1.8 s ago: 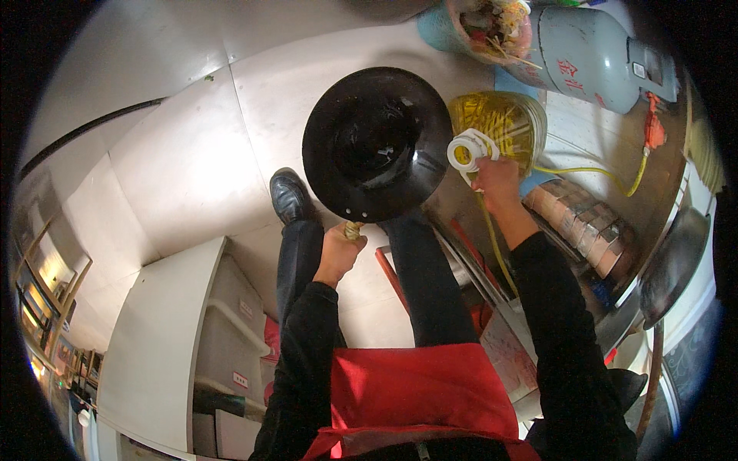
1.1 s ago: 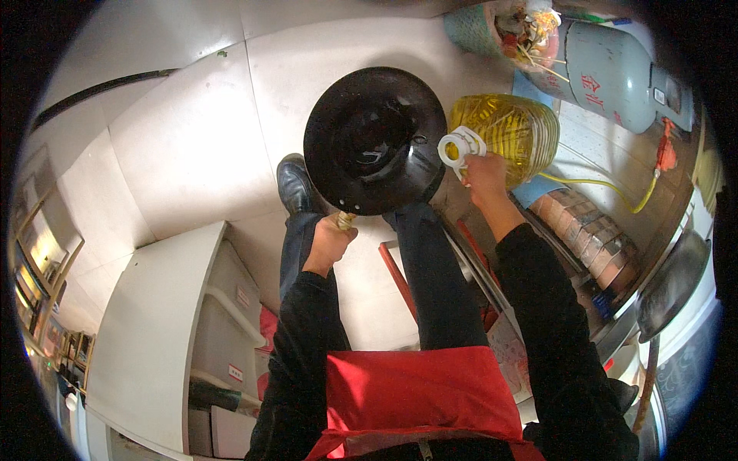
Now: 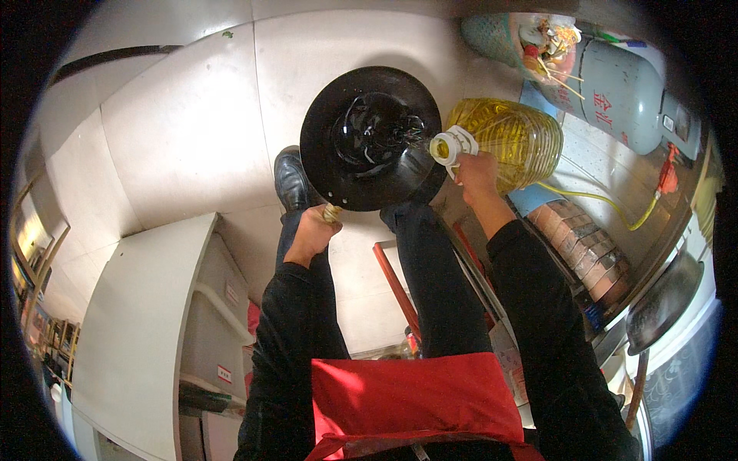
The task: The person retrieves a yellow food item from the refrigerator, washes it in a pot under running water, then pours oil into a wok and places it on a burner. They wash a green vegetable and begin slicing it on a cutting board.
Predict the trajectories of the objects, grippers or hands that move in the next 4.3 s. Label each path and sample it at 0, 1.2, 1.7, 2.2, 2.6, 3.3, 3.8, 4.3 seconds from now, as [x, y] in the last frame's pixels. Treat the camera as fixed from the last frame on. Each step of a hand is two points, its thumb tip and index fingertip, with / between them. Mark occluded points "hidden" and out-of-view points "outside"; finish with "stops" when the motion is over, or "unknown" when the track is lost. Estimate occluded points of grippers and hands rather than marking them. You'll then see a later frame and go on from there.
black wok: [371, 139] [479, 164] [498, 169] [484, 169] [467, 170] [470, 165] [461, 155] [482, 155]
large plastic jug of cooking oil: [503, 143] [547, 155] [546, 154] [547, 155] [555, 153] stops
left hand: [339, 226]/[337, 214] [420, 247]/[418, 237] [440, 266]/[434, 259] [428, 310]/[420, 311] [412, 331]/[408, 339] [421, 340]/[415, 356] [415, 342]/[411, 357] [409, 340]/[408, 344]
right hand: [457, 154]/[459, 162] [571, 198]/[569, 190] [589, 198]/[588, 193] [603, 201]/[604, 193] [610, 201]/[627, 193] [602, 211]/[615, 201] [584, 211]/[602, 192] [576, 220]/[568, 223]

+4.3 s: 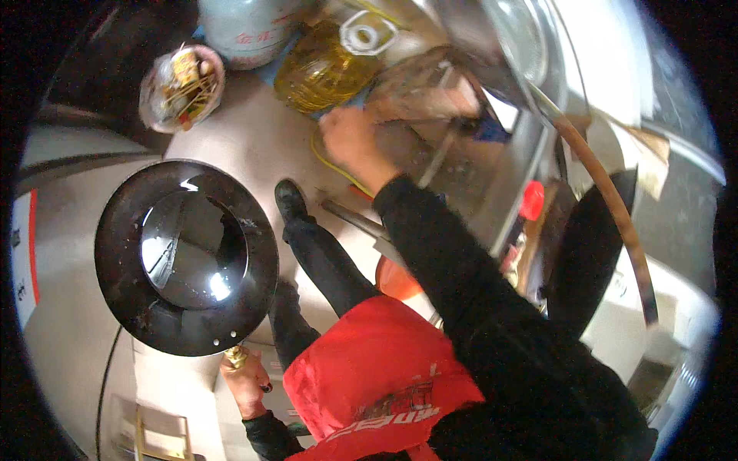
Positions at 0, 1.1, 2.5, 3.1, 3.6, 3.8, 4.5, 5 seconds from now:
black wok: [187, 258] [180, 289] [192, 278] [189, 278] [218, 293] [255, 299] [375, 323] [448, 325]
red bottle cap: [532, 201] [336, 130] [353, 25] [357, 32] stops
left hand: [254, 351]/[251, 355] [253, 376]/[249, 378] [268, 356]/[265, 363] [264, 366]/[261, 375] [279, 394]/[272, 393] [298, 406]/[285, 394] [345, 386]/[335, 385] [408, 375]/[402, 373]
right hand: [323, 123]/[328, 130] [337, 113]/[348, 119] [343, 29]/[364, 32] [336, 40]/[335, 63] [432, 249]/[456, 222] [450, 230]/[461, 217] [413, 339]/[409, 332] [422, 354]/[417, 352]

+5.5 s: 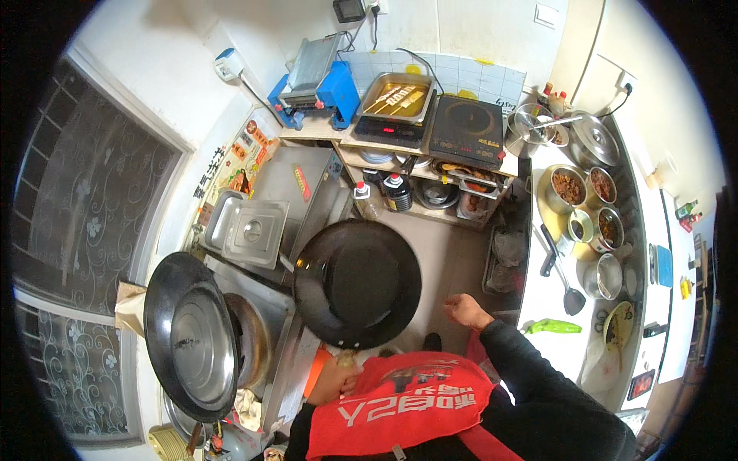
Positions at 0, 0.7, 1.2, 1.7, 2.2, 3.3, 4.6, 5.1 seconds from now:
black wok: [357, 285] [448, 125] [470, 100] [460, 82] [443, 84] [437, 80] [438, 75] [438, 85]
left hand: [362, 368]/[352, 371] [437, 189]/[432, 188] [476, 152]/[477, 147] [482, 129]/[485, 127] [427, 148]/[422, 154] [380, 191]/[377, 198] stops
right hand: [446, 308]/[446, 310] [439, 179]/[427, 184] [463, 141]/[459, 142] [467, 115]/[463, 117] [454, 118]/[452, 117] [444, 110]/[443, 113] [455, 106]/[450, 106] [451, 119]/[447, 120]

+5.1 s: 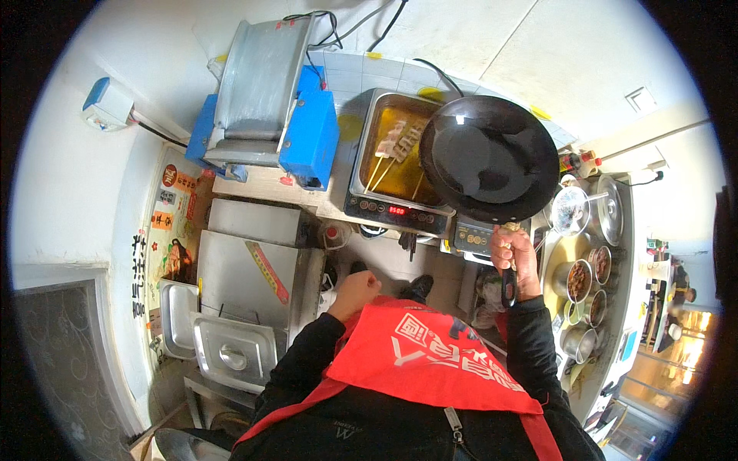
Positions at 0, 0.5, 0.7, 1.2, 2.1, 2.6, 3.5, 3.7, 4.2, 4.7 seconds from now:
black wok: [489, 159] [489, 143] [494, 130] [485, 153] [521, 179] [512, 179] [532, 180] [531, 186] [523, 185] [511, 178]
left hand: [379, 283]/[374, 285] [379, 279]/[373, 280] [381, 279]/[376, 282] [375, 281]/[370, 285] [369, 298]/[361, 299] [364, 307]/[356, 308] [463, 111]/[457, 123] [465, 118]/[480, 139] [431, 153]/[446, 179] [414, 237]/[403, 212]
right hand: [503, 233]/[496, 229] [517, 221]/[508, 215] [529, 213]/[520, 206] [506, 234]/[496, 227] [517, 243]/[513, 241] [506, 238]/[502, 236] [519, 249]/[526, 254] [519, 258]/[524, 258] [512, 250]/[517, 252] [500, 237]/[507, 239]

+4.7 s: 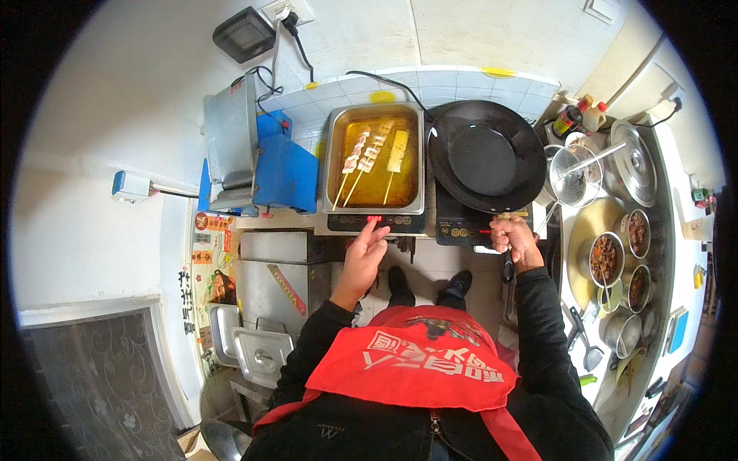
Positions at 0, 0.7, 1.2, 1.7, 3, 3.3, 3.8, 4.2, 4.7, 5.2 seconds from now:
long green pepper: [587, 379] [587, 379] [587, 379] [587, 379] [570, 369] [582, 382] [580, 406] [582, 414] [583, 408] [587, 402]
left hand: [383, 243]/[376, 220] [355, 226]/[352, 192] [355, 220]/[360, 185] [403, 260]/[408, 227] [563, 379]/[557, 379] [580, 393]/[577, 392] [565, 419]/[565, 415] [566, 428]/[565, 425] [580, 416]/[576, 413] [575, 420]/[575, 416]
right hand: [493, 224]/[501, 225] [517, 236]/[521, 230] [474, 293]/[478, 285] [503, 311]/[512, 308] [548, 397]/[548, 391] [549, 417]/[543, 416] [544, 434]/[538, 433] [547, 442]/[546, 438] [550, 445]/[545, 448] [546, 438]/[535, 439]

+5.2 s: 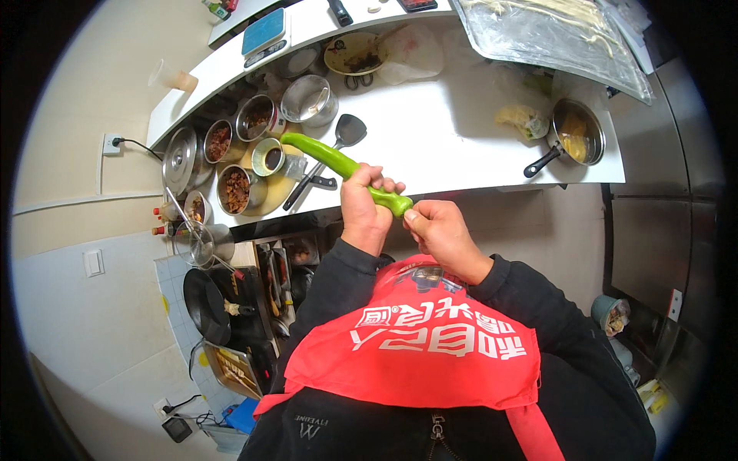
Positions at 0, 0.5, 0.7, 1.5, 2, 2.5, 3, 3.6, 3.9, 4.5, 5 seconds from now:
long green pepper: [344, 166] [347, 174] [348, 167] [379, 180] [418, 195] [509, 217] [595, 208] [633, 265] [650, 278] [660, 298] [659, 322]
pepper stem with seed core: hidden hidden hidden hidden hidden hidden [607, 293] [589, 332] [616, 346] [629, 338] hidden
left hand: [380, 168]/[368, 175] [387, 190]/[376, 192] [389, 188]/[377, 188] [391, 167]/[398, 175] [438, 200]/[428, 198] [529, 244]/[519, 239] [618, 229]/[613, 227] [637, 286]/[632, 284] [643, 294]/[644, 287] [659, 314]/[659, 307] [659, 331]/[658, 325]
right hand: [407, 216]/[411, 232] [401, 223]/[405, 236] [399, 217]/[402, 230] [417, 218]/[420, 223] [425, 250]/[426, 259] [506, 279]/[501, 283] [605, 305]/[593, 311] [589, 329]/[586, 331] [613, 344]/[612, 344] [630, 339]/[628, 340] [653, 336]/[651, 331]

